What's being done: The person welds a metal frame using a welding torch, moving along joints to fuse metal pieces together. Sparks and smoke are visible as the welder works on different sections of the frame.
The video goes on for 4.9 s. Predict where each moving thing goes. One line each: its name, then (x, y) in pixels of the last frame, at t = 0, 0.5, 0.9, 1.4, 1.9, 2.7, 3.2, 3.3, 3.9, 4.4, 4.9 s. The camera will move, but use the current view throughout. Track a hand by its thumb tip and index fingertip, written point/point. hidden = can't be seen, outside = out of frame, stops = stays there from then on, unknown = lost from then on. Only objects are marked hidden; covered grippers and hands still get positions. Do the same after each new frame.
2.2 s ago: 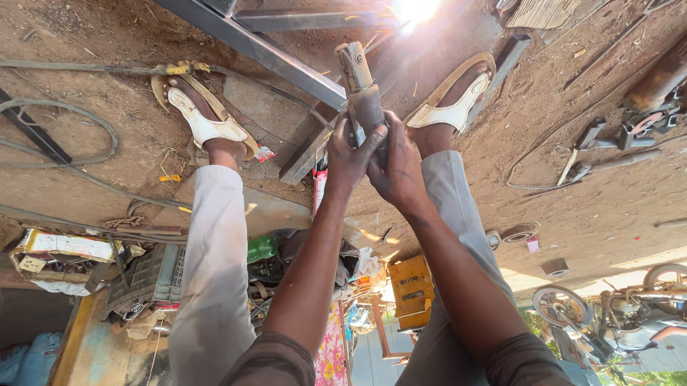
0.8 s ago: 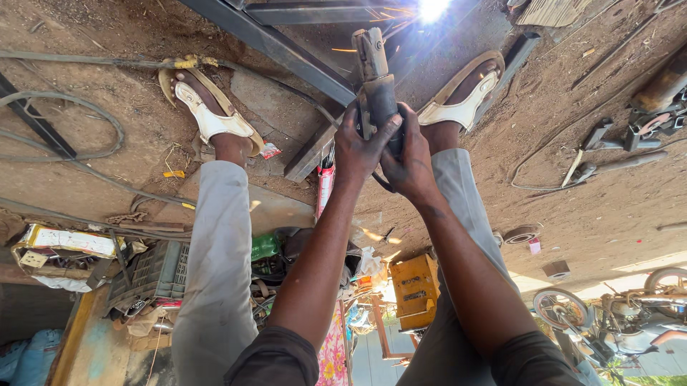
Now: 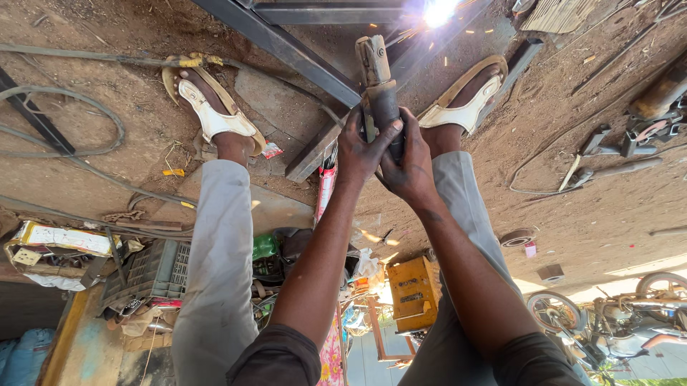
welding electrode holder with rod: (381, 92) (378, 93) (382, 93) (379, 93) (380, 95) (380, 93) (355, 108) (349, 114) (333, 120) (324, 107) (318, 94)
left hand: (399, 128)/(372, 105) (398, 125)/(380, 107) (400, 126)/(376, 105) (398, 129)/(369, 102) (399, 127)/(375, 104) (400, 125)/(376, 106) (382, 144)/(350, 112) (367, 151)/(335, 123) (339, 187)/(305, 152) (346, 182)/(291, 143) (342, 180)/(292, 143)
right hand: (383, 146)/(400, 107) (384, 149)/(402, 106) (385, 146)/(403, 106) (381, 149)/(401, 109) (383, 148)/(402, 108) (383, 145)/(401, 106) (368, 157)/(381, 114) (363, 162)/(370, 119) (313, 159)/(329, 124) (300, 133)/(326, 96) (298, 120)/(319, 88)

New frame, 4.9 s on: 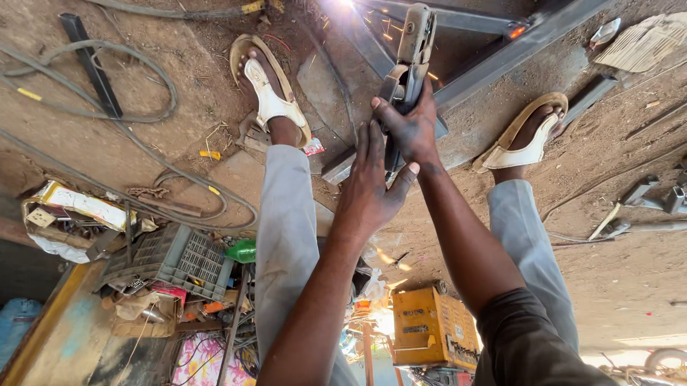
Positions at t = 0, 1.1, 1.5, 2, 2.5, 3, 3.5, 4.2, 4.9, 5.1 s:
right hand: (376, 99)/(403, 71) (380, 110)/(412, 80) (380, 103)/(418, 74) (381, 107)/(422, 73) (380, 104)/(409, 75) (382, 106)/(419, 70) (380, 104)/(410, 76) (380, 103)/(408, 78) (381, 101)/(410, 77) (383, 108)/(415, 79)

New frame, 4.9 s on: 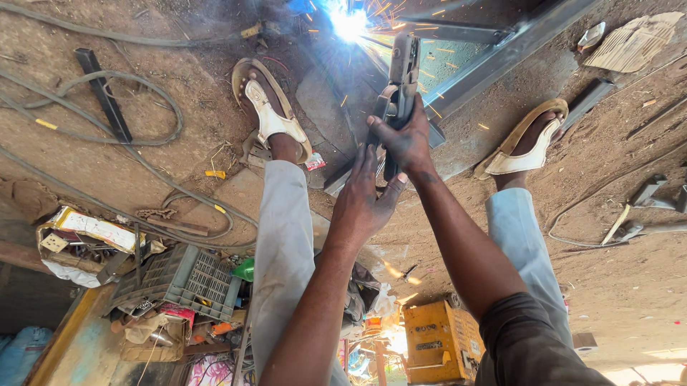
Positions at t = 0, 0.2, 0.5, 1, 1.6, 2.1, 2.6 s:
welding electrode holder with rod: (399, 93) (403, 94) (436, 151) (432, 191) (420, 180) stops
left hand: (404, 177)/(367, 146) (406, 177)/(368, 143) (416, 205)/(393, 175) (424, 233)/(394, 200) (418, 228)/(380, 188) stops
right hand: (371, 118)/(398, 94) (374, 124)/(403, 96) (402, 169)/(428, 151) (399, 198)/(426, 184) (388, 192)/(417, 177) stops

